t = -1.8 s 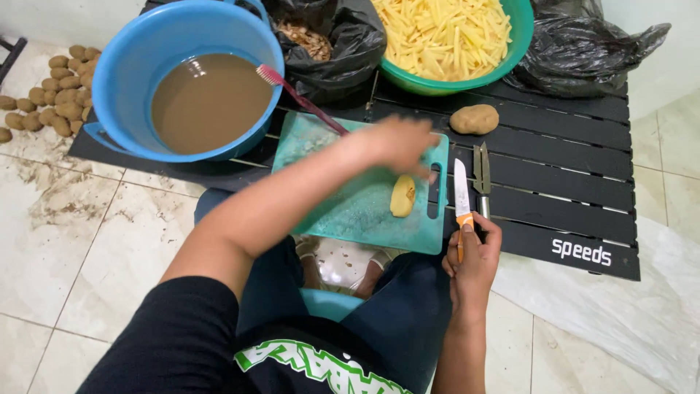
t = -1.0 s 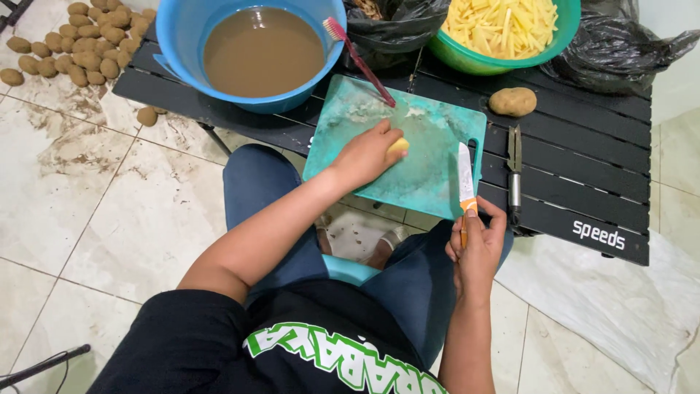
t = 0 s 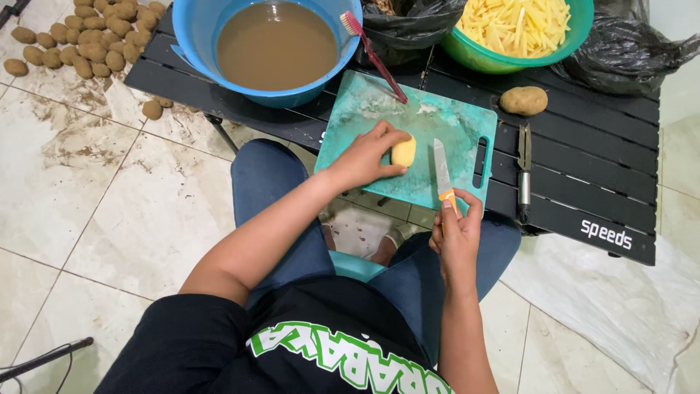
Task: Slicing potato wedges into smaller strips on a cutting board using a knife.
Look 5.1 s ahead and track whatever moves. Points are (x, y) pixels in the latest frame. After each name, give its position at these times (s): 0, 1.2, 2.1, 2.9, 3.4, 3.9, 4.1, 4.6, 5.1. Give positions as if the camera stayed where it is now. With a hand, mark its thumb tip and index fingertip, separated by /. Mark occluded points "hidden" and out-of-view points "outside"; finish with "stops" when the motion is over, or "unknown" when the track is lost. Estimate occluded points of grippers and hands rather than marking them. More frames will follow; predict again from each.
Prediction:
orange-handled knife: (445, 188) (441, 165) (430, 167) (451, 190) (438, 170) (433, 169) (431, 169) (427, 175) (438, 208)
peeled potato piece: (402, 152) (420, 152) stops
left hand: (404, 174)/(411, 141) (420, 174)/(418, 139) (419, 170)/(418, 135) (414, 171)/(417, 139) stops
right hand: (447, 203)/(454, 191) (442, 178)/(444, 180) (427, 173)/(428, 192) (458, 194)/(447, 216) (436, 179)/(437, 194) (428, 177)/(430, 196) (428, 175)/(428, 195) (422, 181)/(424, 197) (440, 216)/(433, 235)

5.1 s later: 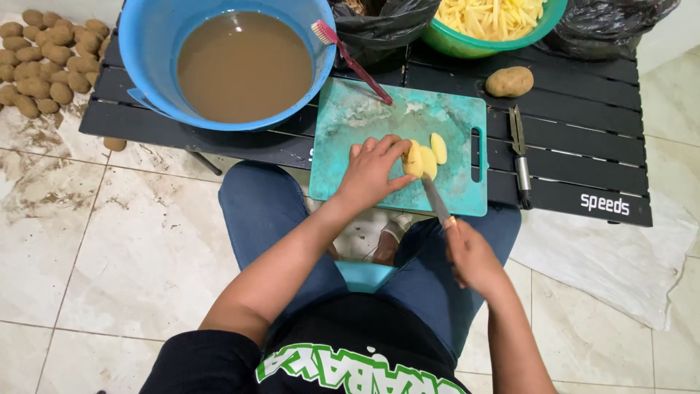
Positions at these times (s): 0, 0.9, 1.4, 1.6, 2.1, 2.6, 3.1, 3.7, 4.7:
orange-handled knife: (444, 214) (434, 180) (430, 181) (427, 180) (422, 181) (438, 218) (434, 190) (462, 182) (447, 189)
peeled potato piece: (413, 160) (413, 160) (413, 159) (412, 159) (413, 157) (414, 160) (411, 159) (414, 163) (399, 151)
left hand: (413, 179)/(410, 148) (409, 180)/(404, 148) (410, 179)/(404, 146) (409, 181)/(404, 147) (408, 181)/(404, 148) (408, 183)/(405, 149) (406, 183)/(403, 152) (404, 169)/(405, 155) (408, 150)/(391, 159)
right hand: (448, 223)/(443, 242) (432, 191)/(435, 209) (427, 191)/(430, 205) (423, 194)/(428, 205) (417, 191)/(422, 201) (438, 230)/(436, 251) (434, 201)/(435, 214) (459, 193)/(457, 215) (448, 198)/(442, 217)

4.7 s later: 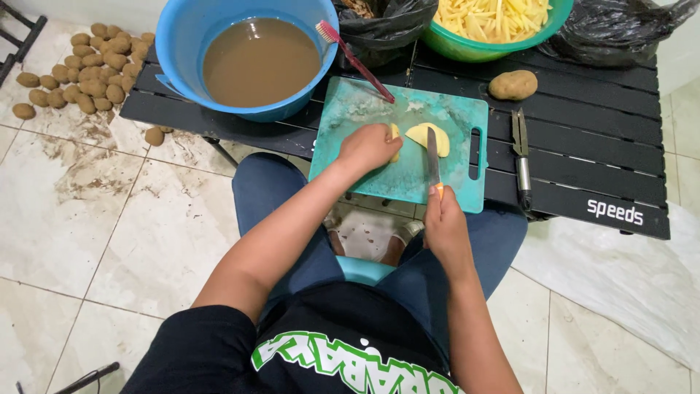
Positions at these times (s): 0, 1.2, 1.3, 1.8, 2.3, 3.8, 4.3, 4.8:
orange-handled knife: (435, 178) (403, 158) (403, 158) (402, 159) (402, 164) (447, 183) (449, 190) (443, 188)
peeled potato piece: (394, 142) (396, 141) (396, 142) (393, 141) (397, 140) (395, 153) (389, 156) (386, 155)
left hand: (401, 141)/(387, 151) (398, 137)/(395, 148) (397, 137)/(394, 148) (396, 137)/(390, 150) (398, 139)/(388, 144) (395, 177)/(396, 144) (372, 166)/(379, 149) (378, 161)/(385, 152)
right hand: (436, 187)/(431, 206) (402, 172)/(405, 182) (399, 173)/(405, 183) (397, 174)/(404, 184) (394, 176)/(402, 189) (441, 193)/(435, 207) (446, 200)/(439, 214) (440, 198)/(434, 213)

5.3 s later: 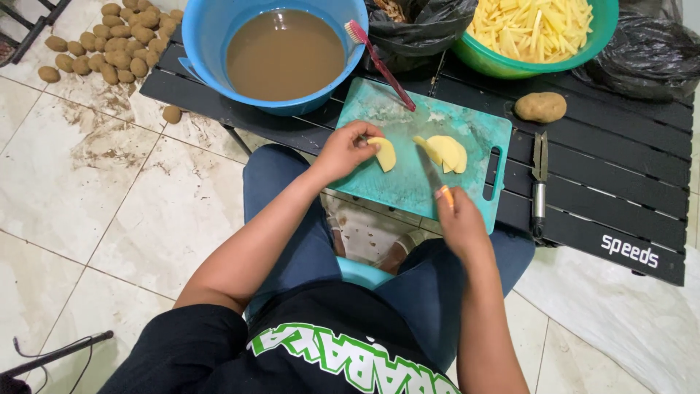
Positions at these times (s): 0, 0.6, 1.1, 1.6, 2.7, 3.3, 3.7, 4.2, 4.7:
orange-handled knife: (439, 186) (461, 176) (461, 174) (462, 176) (466, 173) (466, 175) (466, 175) (465, 174) (440, 169)
peeled potato piece: (384, 153) (334, 18) (331, 4) outside (387, 144) (391, 145) (403, 152) (409, 153) (408, 154)
left hand: (377, 148)/(381, 137) (332, 20)/(335, 8) (296, 62)/(294, 57) (314, 18)/(316, 21) (396, 124)/(399, 118) (377, 150)/(373, 140) (390, 154)/(408, 150) (405, 169)/(408, 148) (405, 175)/(404, 149)
right hand: (438, 197)/(440, 202) (460, 184)/(458, 198) (461, 183)/(460, 197) (463, 183)/(459, 196) (465, 184)/(457, 193) (466, 184)/(456, 192) (466, 184)/(458, 192) (465, 184)/(457, 191) (442, 183)/(446, 165)

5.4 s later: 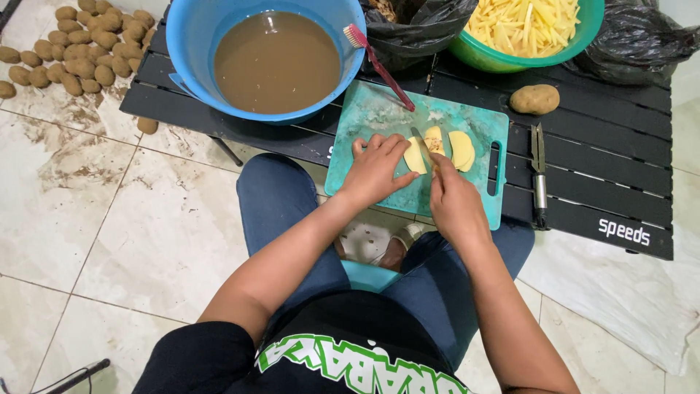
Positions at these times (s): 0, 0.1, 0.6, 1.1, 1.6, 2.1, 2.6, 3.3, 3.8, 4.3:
orange-handled knife: (430, 161) (429, 161) (430, 169) (448, 205) (436, 165) (428, 164) (443, 202) (431, 168) (427, 173) (447, 212)
right hand: (436, 175)/(430, 156) (433, 173)/(429, 156) (435, 180)/(428, 167) (453, 222)/(446, 207) (440, 175)/(432, 161) (430, 168)/(424, 158) (450, 214)/(443, 198) (433, 174)/(426, 164) (430, 183)/(424, 173) (454, 229)/(447, 215)

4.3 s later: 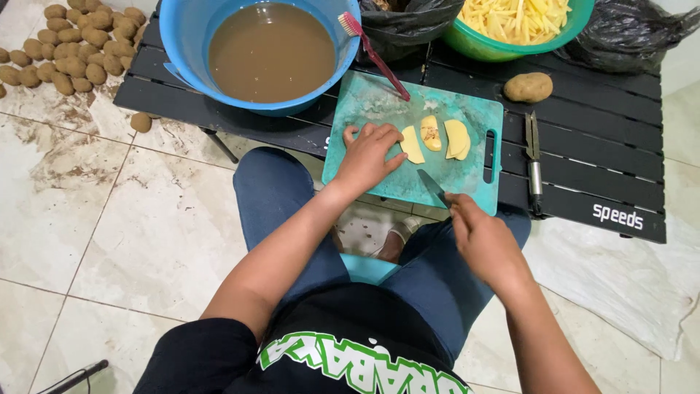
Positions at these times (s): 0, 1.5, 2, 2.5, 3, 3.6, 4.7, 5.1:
orange-handled knife: (445, 198) (458, 199) (452, 176) (442, 177) (462, 165) (461, 157) stops
peeled potato piece: (411, 144) (411, 144) (413, 148) (409, 150) (467, 57) (504, 22) hidden hidden
left hand: (400, 158)/(399, 144) (398, 151)/(395, 148) (396, 151)/(395, 151) (413, 135)/(409, 139) (498, 36)/(494, 45) outside/(529, 6) outside outside
right hand: (453, 214)/(445, 201) (473, 207)/(461, 194) (459, 177)/(448, 166) (454, 178)/(440, 166) (476, 171)/(463, 156) (472, 160)/(451, 150) stops

